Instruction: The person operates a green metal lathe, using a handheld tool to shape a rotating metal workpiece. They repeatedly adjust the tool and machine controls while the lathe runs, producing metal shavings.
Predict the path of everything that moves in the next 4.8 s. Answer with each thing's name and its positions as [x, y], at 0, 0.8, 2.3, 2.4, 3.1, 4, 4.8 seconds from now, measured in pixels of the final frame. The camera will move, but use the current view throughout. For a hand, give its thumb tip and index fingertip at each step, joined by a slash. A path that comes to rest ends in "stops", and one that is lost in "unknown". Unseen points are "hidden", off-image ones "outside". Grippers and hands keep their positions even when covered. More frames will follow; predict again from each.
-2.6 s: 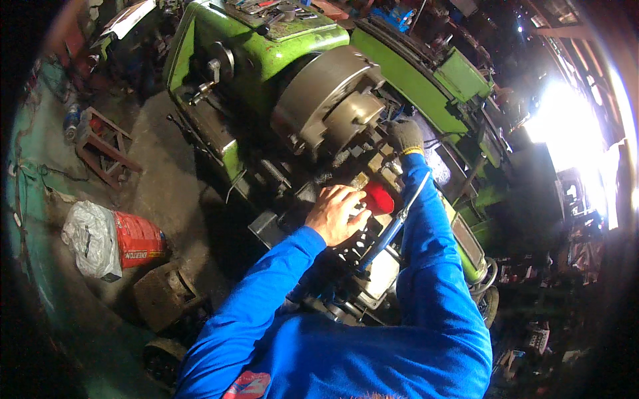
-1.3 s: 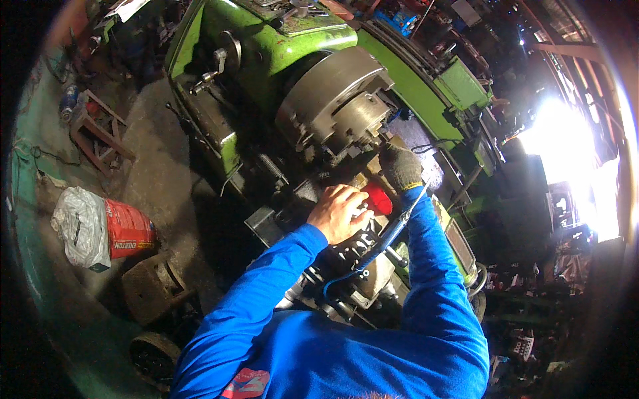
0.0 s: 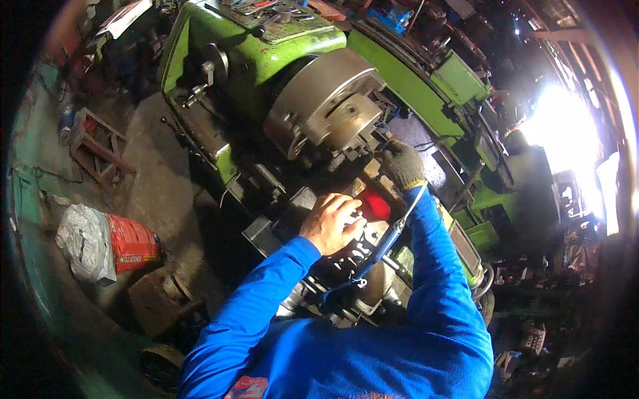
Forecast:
thin red-handled brush: [379, 137] [380, 141] [385, 130] [384, 130] [370, 153] [376, 152] [375, 156]
bent metal lathe control lever: [226, 192] [226, 192] [226, 192] [226, 192] [226, 192] [225, 192] [228, 175]
left hand: [359, 220]/[358, 203] [360, 221]/[359, 203] [350, 224]/[353, 208] [352, 223]/[354, 207] [361, 223]/[362, 212] [225, 203]/[219, 212] [225, 170]/[225, 178]
right hand: [383, 153]/[385, 153] [382, 157]/[387, 154] [385, 137]/[388, 137] [387, 141]/[388, 140] [367, 180]/[364, 175] [393, 151]/[391, 148] [394, 157]/[396, 155]

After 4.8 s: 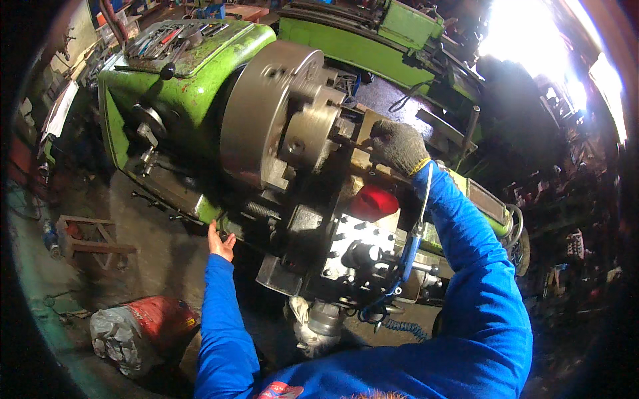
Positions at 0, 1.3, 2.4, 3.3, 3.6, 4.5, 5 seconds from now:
thin red-handled brush: [356, 146] [368, 137] hidden [394, 148] [365, 129] [360, 141] [377, 132]
left hand: [212, 220]/[216, 225] [223, 274]/[221, 278] [230, 335]/[224, 333] [253, 356]/[247, 356] [250, 362]/[244, 363] [248, 361]/[245, 363] [256, 372]/[256, 373]
right hand: [378, 139]/[379, 135] [379, 122]/[379, 123] [384, 202]/[380, 198] [425, 147]/[421, 144] [385, 120]/[382, 121] [380, 136]/[380, 125] [397, 129]/[394, 121]

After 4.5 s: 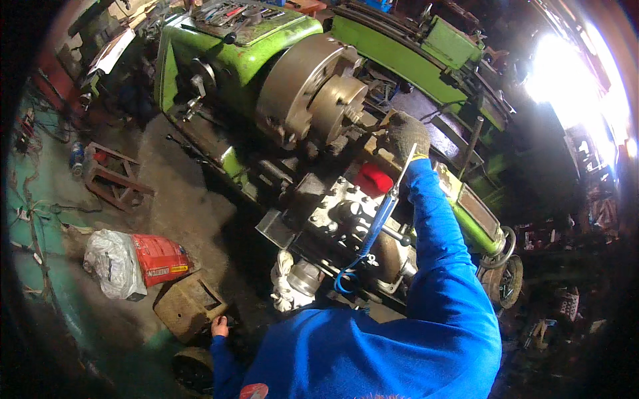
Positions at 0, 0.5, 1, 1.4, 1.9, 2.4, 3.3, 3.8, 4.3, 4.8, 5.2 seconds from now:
thin red-handled brush: [372, 129] [388, 124] [383, 116] hidden hidden hidden hidden hidden hidden hidden hidden
left hand: [222, 315]/[219, 316] [226, 327]/[225, 329] [212, 318]/[208, 316] [215, 323]/[213, 323] [219, 315]/[215, 314] [210, 310]/[209, 308] [236, 258]/[233, 259] stops
right hand: [390, 128]/[392, 120] [405, 125]/[406, 119] [389, 116]/[390, 112] [437, 150]/[437, 146] [406, 176]/[405, 173] [408, 180]/[408, 181] [403, 198]/[407, 198] [406, 201]/[410, 203] stops

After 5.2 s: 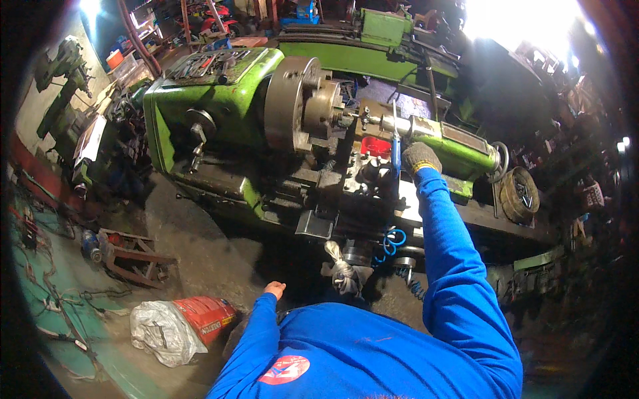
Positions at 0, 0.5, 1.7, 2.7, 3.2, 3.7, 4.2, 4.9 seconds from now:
left hand: [285, 284]/[281, 285] [286, 283]/[281, 285] [286, 284]/[282, 286] [264, 282]/[261, 286] [272, 312]/[267, 312] [280, 310]/[276, 312] [289, 271]/[284, 273] [281, 270]/[276, 272]
right hand: [408, 152]/[411, 153] [405, 150]/[411, 152] [405, 151]/[411, 154] [402, 153]/[405, 153] [398, 151]/[396, 147] [435, 242]/[434, 236] [409, 340]/[413, 339] [401, 319]/[400, 322]

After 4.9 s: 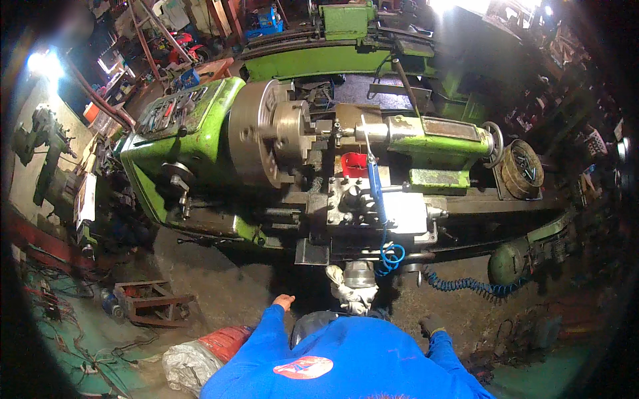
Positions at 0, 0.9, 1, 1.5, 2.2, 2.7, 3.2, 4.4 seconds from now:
thin red-handled brush: [353, 167] [353, 167] [353, 167] [353, 167] [353, 167] [353, 167] [353, 167] [372, 151]
bent metal lathe control lever: [256, 234] [261, 232] [261, 232] [261, 230] [263, 243] [267, 250] stops
left hand: [296, 293]/[292, 295] [260, 233]/[262, 235] [261, 234]/[262, 235] [261, 233]/[262, 234] [274, 263]/[264, 257] [296, 266]/[284, 260] [310, 200]/[304, 189] [363, 191]/[360, 187]
right hand: [421, 320]/[420, 322] [430, 325]/[431, 325] [429, 327]/[431, 327] [430, 327]/[433, 326] [436, 328]/[438, 326] [472, 218]/[470, 220] [377, 160]/[379, 157] [385, 151]/[383, 142]

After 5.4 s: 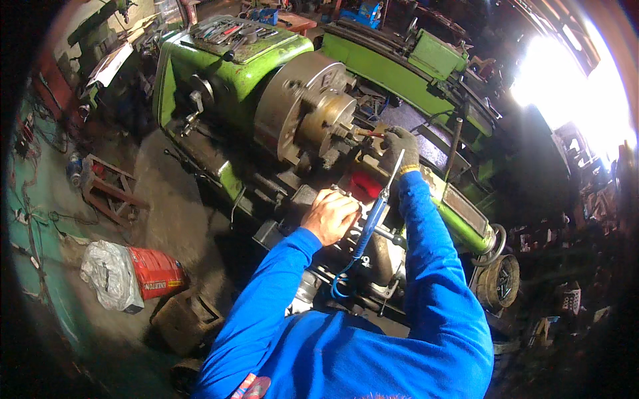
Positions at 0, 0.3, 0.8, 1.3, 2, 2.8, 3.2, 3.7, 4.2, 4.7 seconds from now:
thin red-handled brush: [368, 134] [366, 134] [365, 131] [361, 121] stops
right hand: [390, 135]/[386, 133] [383, 128]/[383, 126] [374, 130]/[376, 124] [369, 125]/[371, 124] [368, 124]/[371, 123] [364, 123]/[366, 124] [368, 122]/[371, 122] [366, 123]/[368, 125] [370, 121]/[370, 124] [363, 123]/[368, 124]

